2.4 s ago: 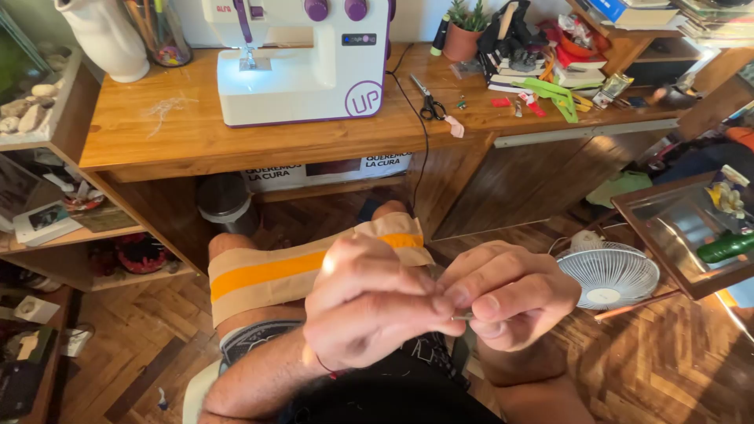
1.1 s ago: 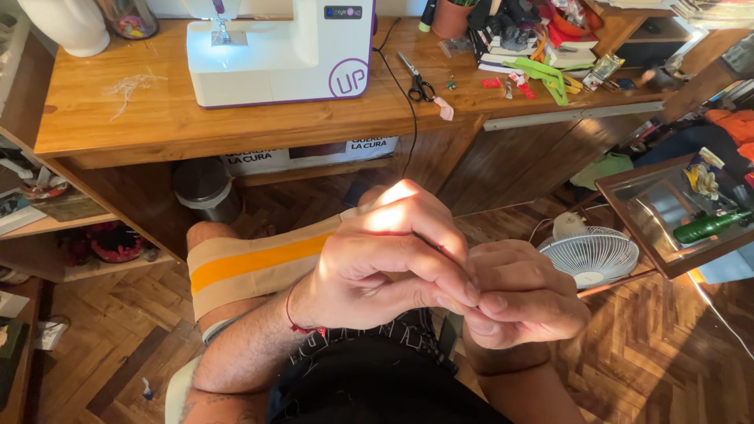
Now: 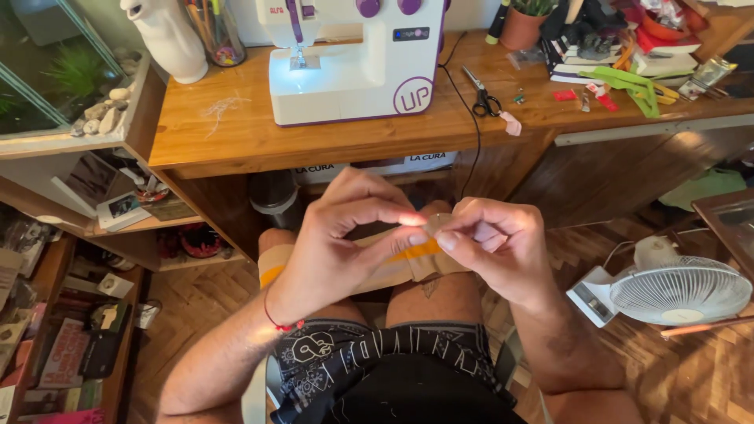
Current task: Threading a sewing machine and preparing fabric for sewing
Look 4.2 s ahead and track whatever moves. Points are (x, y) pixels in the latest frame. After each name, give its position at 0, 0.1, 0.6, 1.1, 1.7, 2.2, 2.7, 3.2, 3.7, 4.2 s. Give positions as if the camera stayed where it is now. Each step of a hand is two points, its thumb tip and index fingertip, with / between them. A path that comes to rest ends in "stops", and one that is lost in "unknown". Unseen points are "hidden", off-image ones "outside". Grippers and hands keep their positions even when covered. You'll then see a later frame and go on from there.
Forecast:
thin pale sewing thread: (436, 224) (429, 215) (383, 193) hidden hidden hidden (305, 50) (305, 54) (304, 55) hidden
left hand: (424, 240)/(424, 220) (416, 231)/(418, 216) (380, 185)/(375, 182) (294, 62)/(293, 66) (295, 63)/(295, 70) (306, 83)/(304, 87) (292, 56)/(287, 61) (302, 54)/(296, 61) (299, 50)/(297, 48) (300, 53)/(295, 49)
right hand: (442, 235)/(445, 237) (432, 224)/(438, 232) (386, 198)/(390, 198) (333, 75)/(332, 66) (313, 49)/(310, 50) (292, 56)/(299, 53) (306, 56)/(313, 57) (308, 52)/(307, 50) (310, 56)/(313, 57) (304, 57)/(307, 50)

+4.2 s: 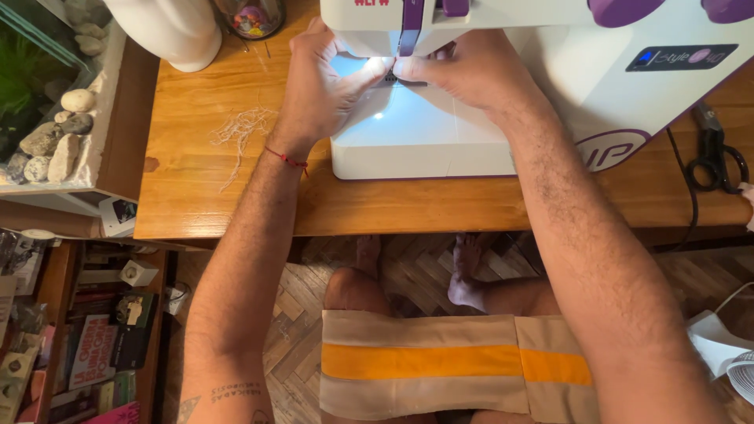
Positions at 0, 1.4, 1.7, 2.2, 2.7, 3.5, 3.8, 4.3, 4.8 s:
left hand: (391, 60)/(381, 50) (384, 64)/(380, 70) (392, 65)/(385, 67) (386, 58)/(382, 53) (391, 58)/(384, 64) (391, 56)/(386, 64) (391, 56)/(385, 65) (395, 51)/(341, 68) unknown
right hand: (399, 72)/(405, 55) (391, 59)/(415, 55) (402, 62)/(419, 55) (413, 57)/(427, 40) (438, 45)/(429, 54) (433, 51)/(450, 65) (418, 56)/(425, 32) (429, 46)/(421, 48) (434, 40)/(443, 53)

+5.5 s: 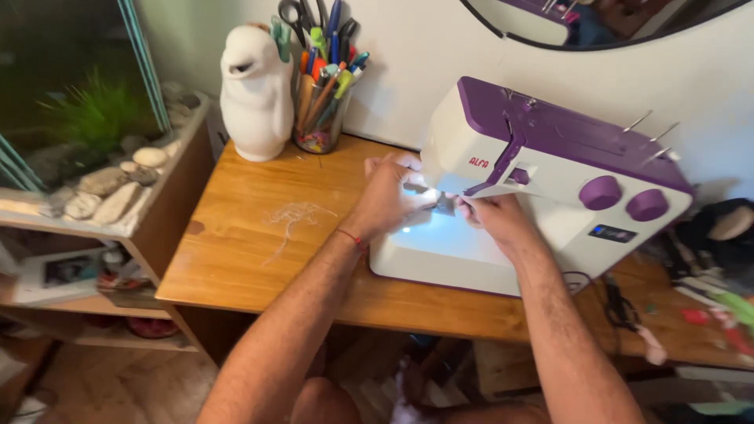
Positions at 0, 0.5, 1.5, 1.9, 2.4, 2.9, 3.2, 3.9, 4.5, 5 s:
left hand: (439, 204)/(427, 192) (438, 204)/(430, 192) (429, 195)/(427, 192) (427, 193)/(426, 194) (430, 199)/(429, 198) (418, 218)/(416, 214) (430, 214)/(423, 205) (432, 210)/(425, 205) (416, 214)/(412, 207) (408, 282)/(401, 281)
right hand: (463, 195)/(457, 198) (453, 191)/(456, 187) (453, 197)/(458, 198) (450, 188)/(456, 207) (468, 197)/(460, 203) (459, 197)/(447, 197) (461, 202)/(464, 204) (457, 198)/(460, 215) (464, 203)/(462, 210) (487, 249)/(485, 242)

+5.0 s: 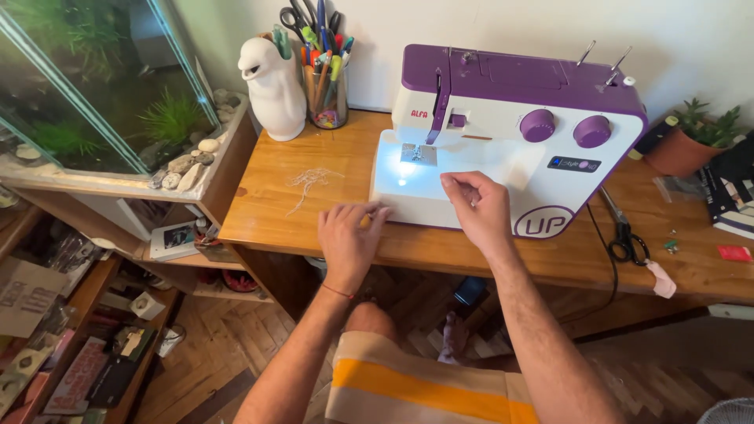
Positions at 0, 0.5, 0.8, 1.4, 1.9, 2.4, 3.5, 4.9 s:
thin pale sewing thread: (448, 179) (428, 178) (416, 178) hidden hidden (419, 163) (425, 162) (431, 168)
left hand: (385, 213)/(377, 212) (406, 200)/(402, 201) (411, 180)/(404, 182) (410, 170)/(404, 156) (418, 169)/(414, 169) (406, 156)/(394, 162) (400, 148)/(392, 150) (393, 149)/(393, 146)
right hand: (444, 181)/(445, 176) (417, 201)/(395, 189) (422, 184)/(417, 181) (448, 150)/(425, 154) (431, 168)/(422, 165) (425, 165)/(428, 162) (430, 160)/(435, 159) (434, 162)/(428, 166)

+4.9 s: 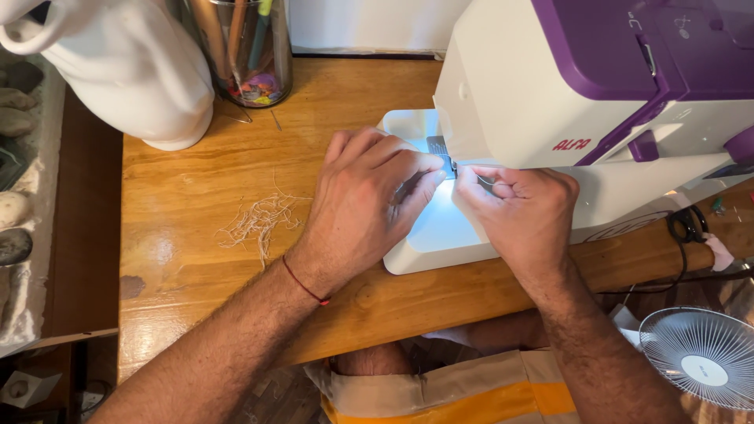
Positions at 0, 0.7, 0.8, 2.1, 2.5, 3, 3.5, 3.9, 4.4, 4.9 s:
right hand: (482, 167)/(475, 178) (483, 169)/(477, 178) (484, 170)/(478, 182) (483, 166)/(527, 208) (487, 170)/(529, 211) (479, 167)/(481, 178) (483, 167)/(526, 213) (486, 170)/(528, 212) (493, 170)/(528, 213) (481, 170)/(508, 198)

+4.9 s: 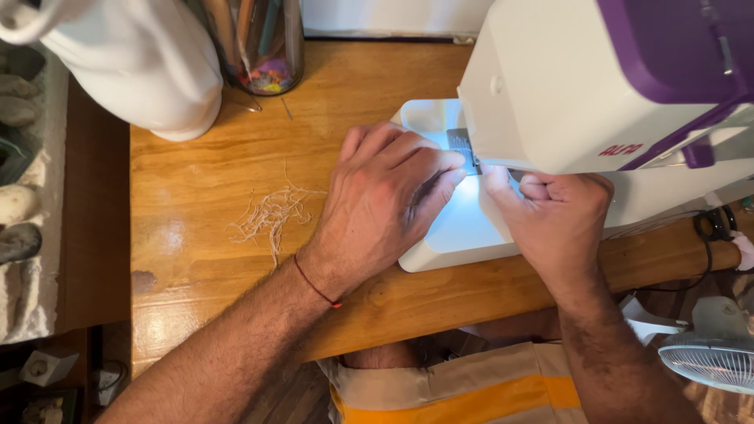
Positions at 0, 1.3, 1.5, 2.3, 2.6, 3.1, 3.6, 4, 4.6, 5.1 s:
right hand: (503, 167)/(532, 199) (505, 237)/(481, 226) (478, 225)/(463, 214) (513, 214)/(512, 200) (534, 192)/(543, 178) (508, 163)/(512, 172) (503, 171)/(518, 180) (503, 164)/(517, 172) (597, 227)/(593, 213) (690, 284)/(674, 269)

